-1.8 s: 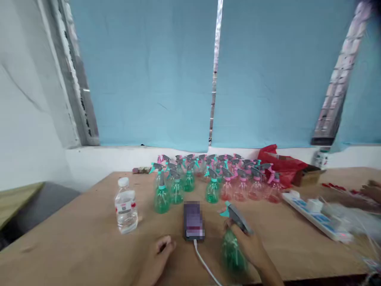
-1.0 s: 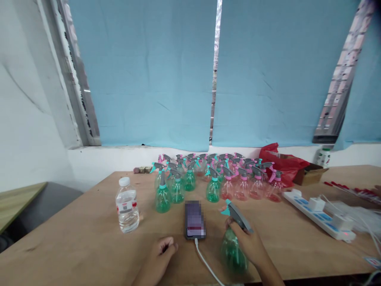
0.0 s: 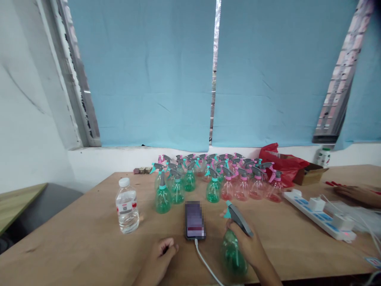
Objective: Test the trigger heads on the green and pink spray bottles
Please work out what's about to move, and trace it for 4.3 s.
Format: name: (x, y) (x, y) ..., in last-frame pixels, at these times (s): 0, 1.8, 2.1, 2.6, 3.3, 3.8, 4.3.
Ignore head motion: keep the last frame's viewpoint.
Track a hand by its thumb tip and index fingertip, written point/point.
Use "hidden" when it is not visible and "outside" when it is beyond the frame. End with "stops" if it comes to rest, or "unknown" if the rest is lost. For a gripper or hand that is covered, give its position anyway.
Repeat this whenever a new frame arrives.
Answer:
green spray bottle with grey trigger head: (235, 246) (229, 248) (231, 249) (237, 234) (231, 213) (232, 204) (233, 202)
left hand: (180, 242)/(165, 255) (200, 266)/(200, 245) (192, 252)/(195, 246) (190, 249)/(192, 247) (178, 234)/(178, 229) (166, 197)/(148, 186) (169, 203)/(157, 192)
right hand: (229, 222)/(227, 226) (231, 224)/(225, 228) (230, 226)/(224, 222) (233, 218)/(234, 205) (227, 213)/(236, 204) (233, 221)/(244, 205) (234, 218)/(242, 207)

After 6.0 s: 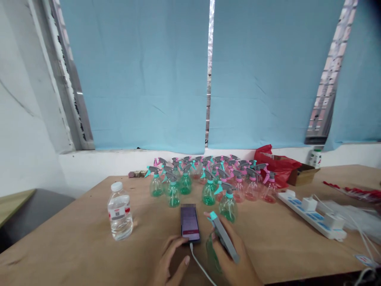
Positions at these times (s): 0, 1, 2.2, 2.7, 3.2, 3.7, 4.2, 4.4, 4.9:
green spray bottle with grey trigger head: hidden (222, 253) (221, 251) (222, 252) (222, 251) (212, 238) (243, 222) (250, 219) (246, 208)
left hand: (186, 258)/(188, 241) (172, 240)/(176, 238) (174, 241)/(175, 253) (175, 242)/(176, 253) stops

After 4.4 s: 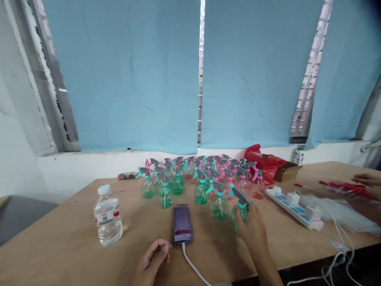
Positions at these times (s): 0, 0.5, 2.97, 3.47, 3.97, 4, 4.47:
green spray bottle with grey trigger head: (240, 216) (236, 206) stops
green spray bottle with grey trigger head: (166, 193) (166, 193) (197, 252) (211, 243) stops
left hand: (168, 245)/(170, 255) (168, 246)/(170, 256) (184, 273)/(182, 234) (156, 237)/(160, 241) (162, 239)/(164, 245) stops
right hand: (238, 207)/(241, 201) (224, 209)/(249, 201) unknown

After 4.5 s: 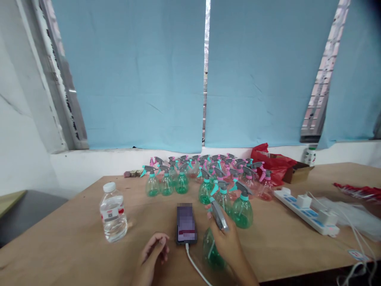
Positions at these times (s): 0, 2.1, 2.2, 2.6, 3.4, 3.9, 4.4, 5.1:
green spray bottle with grey trigger head: (215, 242) hidden hidden (214, 244) (206, 231) (212, 216) (213, 214) (212, 210)
left hand: (165, 238)/(168, 243) (166, 239)/(169, 244) (166, 239)/(169, 244) (167, 239)/(169, 245) (166, 239)/(169, 245) (165, 239)/(169, 244) (166, 239)/(169, 245) (171, 189)/(167, 182)

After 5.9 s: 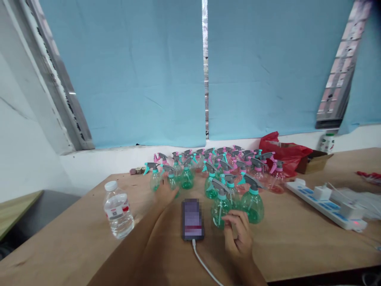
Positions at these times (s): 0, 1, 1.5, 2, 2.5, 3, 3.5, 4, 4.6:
green spray bottle with grey trigger head: hidden (205, 261) (230, 251) (227, 249) (225, 249) stops
right hand: (230, 223)/(223, 222) (214, 235)/(211, 217) (222, 216)/(218, 209) (219, 215)/(216, 206) (219, 214)/(216, 210) (218, 214)/(215, 206) stops

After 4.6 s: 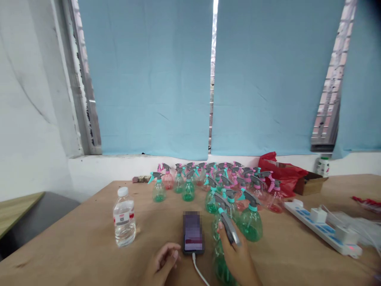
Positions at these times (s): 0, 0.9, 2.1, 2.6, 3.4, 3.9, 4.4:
green spray bottle with grey trigger head: (225, 257) (216, 235) (270, 223) (269, 226) stops
green spray bottle with grey trigger head: (188, 189) (188, 189) (188, 188) (184, 193) (174, 204) (198, 251) (225, 251)
left hand: (176, 251)/(181, 251) (176, 249)/(181, 251) (189, 201)/(184, 192) unknown
right hand: (220, 226)/(217, 218) (211, 229)/(218, 220) (262, 218)/(269, 212) (277, 227)/(300, 217) (215, 242)/(215, 225) (197, 230)/(200, 216) (220, 220)/(219, 213)

